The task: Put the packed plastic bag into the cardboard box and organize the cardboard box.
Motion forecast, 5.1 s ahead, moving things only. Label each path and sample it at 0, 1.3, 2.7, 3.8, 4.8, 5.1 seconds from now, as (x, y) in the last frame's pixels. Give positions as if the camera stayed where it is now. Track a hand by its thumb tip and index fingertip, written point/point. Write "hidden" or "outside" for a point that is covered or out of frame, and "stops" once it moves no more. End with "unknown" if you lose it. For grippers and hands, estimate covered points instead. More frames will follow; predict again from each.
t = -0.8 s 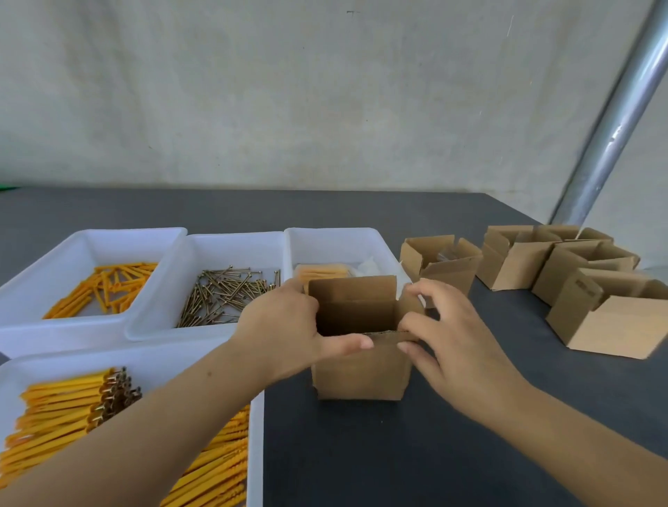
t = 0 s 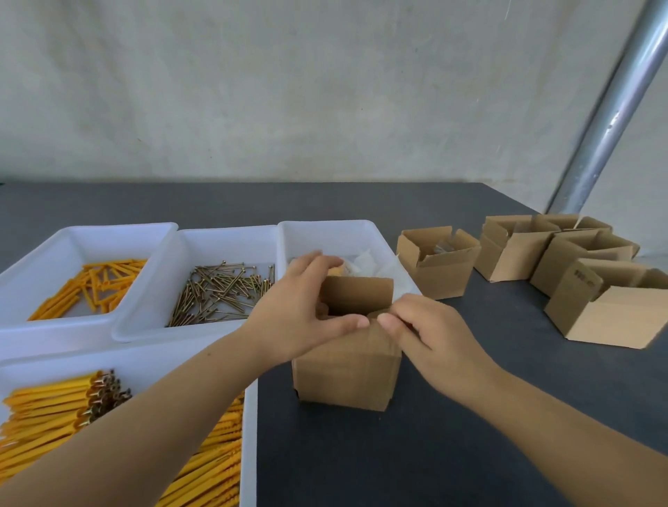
small brown cardboard box: (348, 345) (359, 398) (359, 353) (361, 355) (357, 356) (356, 353)
clear bag of yellow screw anchors: (336, 270) (336, 270) (314, 269) (364, 217) (358, 358) (358, 358)
left hand: (370, 322)/(347, 268) (349, 327)/(336, 356) (345, 371)/(344, 321) (352, 368)/(344, 315) (354, 374)/(320, 329) (353, 375)/(319, 328)
right hand: (381, 317)/(397, 340) (384, 393)/(374, 319) (331, 259)/(326, 247) (356, 211)/(344, 210) (343, 254)/(338, 264) (317, 288)/(311, 266)

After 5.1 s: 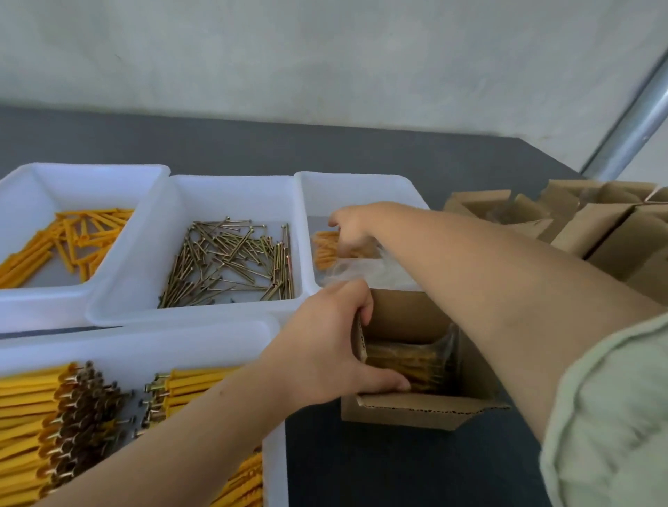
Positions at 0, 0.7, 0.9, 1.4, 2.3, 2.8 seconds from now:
small brown cardboard box: (415, 364) (418, 365) (418, 370) (423, 384) (422, 388) (425, 373)
clear bag of yellow screw anchors: (342, 250) (416, 158) (418, 179) (443, 339) hidden hidden
left hand: (411, 391)/(365, 326) (411, 389)/(365, 325) (411, 388)/(366, 326) (415, 392)/(390, 311) (393, 302)/(370, 329) (389, 303)/(380, 316)
right hand: (341, 257)/(332, 229) (415, 117)/(424, 138) (422, 141)/(402, 168) (421, 355)/(419, 327) (388, 335)/(409, 362) (375, 416)/(360, 370)

